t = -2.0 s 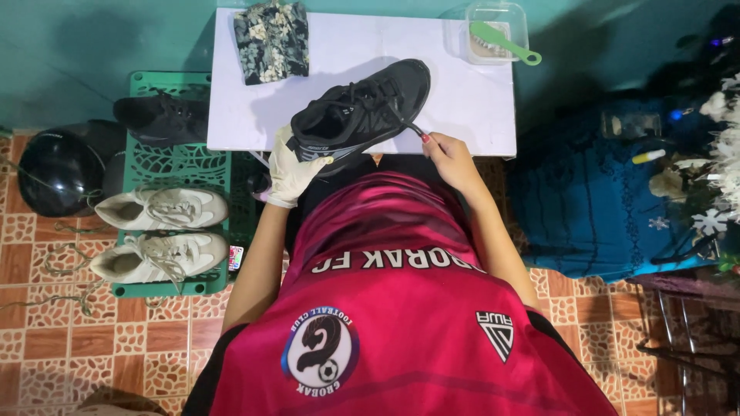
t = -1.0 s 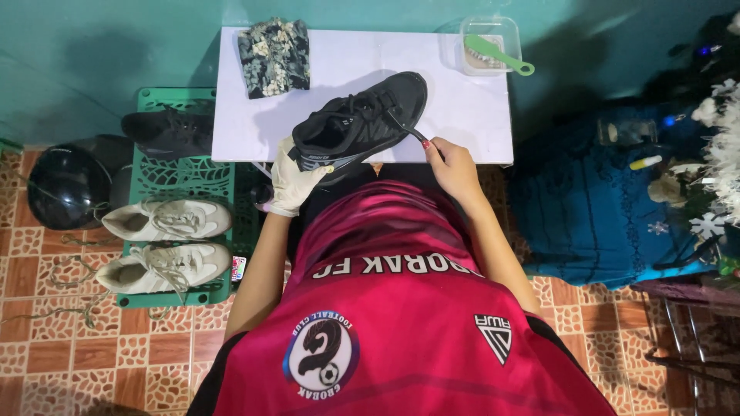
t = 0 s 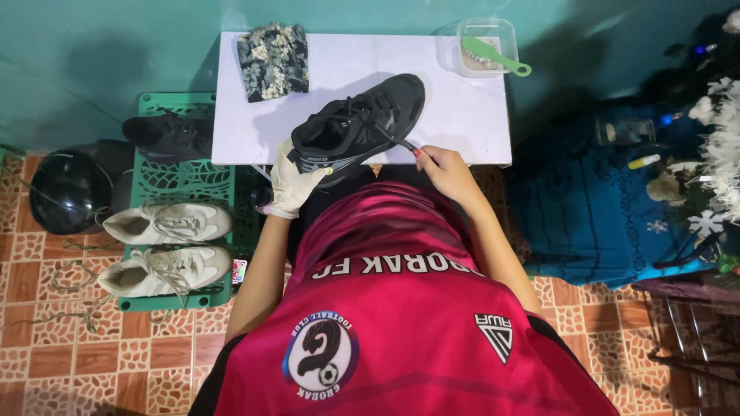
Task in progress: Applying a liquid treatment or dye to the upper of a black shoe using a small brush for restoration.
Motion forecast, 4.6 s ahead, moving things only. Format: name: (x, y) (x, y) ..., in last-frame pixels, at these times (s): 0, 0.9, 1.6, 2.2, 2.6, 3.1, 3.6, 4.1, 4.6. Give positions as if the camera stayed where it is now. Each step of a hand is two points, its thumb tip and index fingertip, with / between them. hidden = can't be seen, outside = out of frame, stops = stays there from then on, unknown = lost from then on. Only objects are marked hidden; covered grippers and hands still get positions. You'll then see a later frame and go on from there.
small dark brush: (404, 142) (406, 142) (403, 141) (403, 144) (406, 144) (406, 143) (406, 144) (416, 132) (417, 133)

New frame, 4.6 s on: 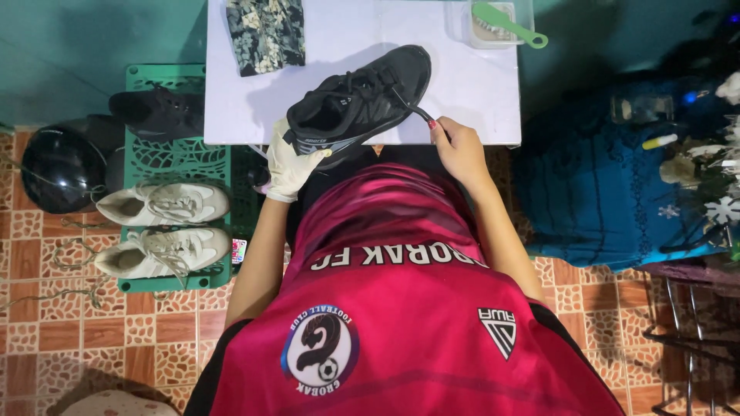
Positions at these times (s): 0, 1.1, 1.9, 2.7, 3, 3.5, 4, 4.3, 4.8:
right hand: (434, 123)/(431, 140) (442, 117)/(443, 133) (429, 134)/(432, 137) stops

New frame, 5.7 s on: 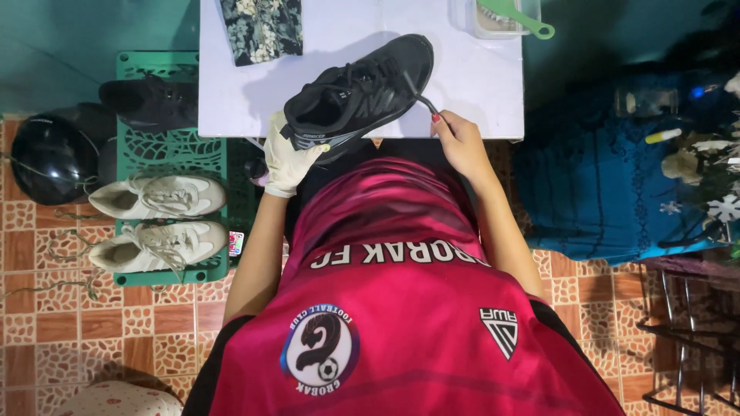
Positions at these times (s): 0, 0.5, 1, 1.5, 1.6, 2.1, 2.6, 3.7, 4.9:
small dark brush: (425, 102) (428, 99) (420, 104) (406, 113) (405, 121) (409, 117) (399, 120) (397, 122) (411, 111)
right hand: (436, 114)/(430, 131) (443, 114)/(436, 130) (433, 119)/(430, 129) (414, 132)/(416, 138) (402, 143)/(407, 142) (414, 135)/(416, 146) (412, 135)/(414, 152) (411, 134)/(416, 155) (420, 123)/(425, 147)

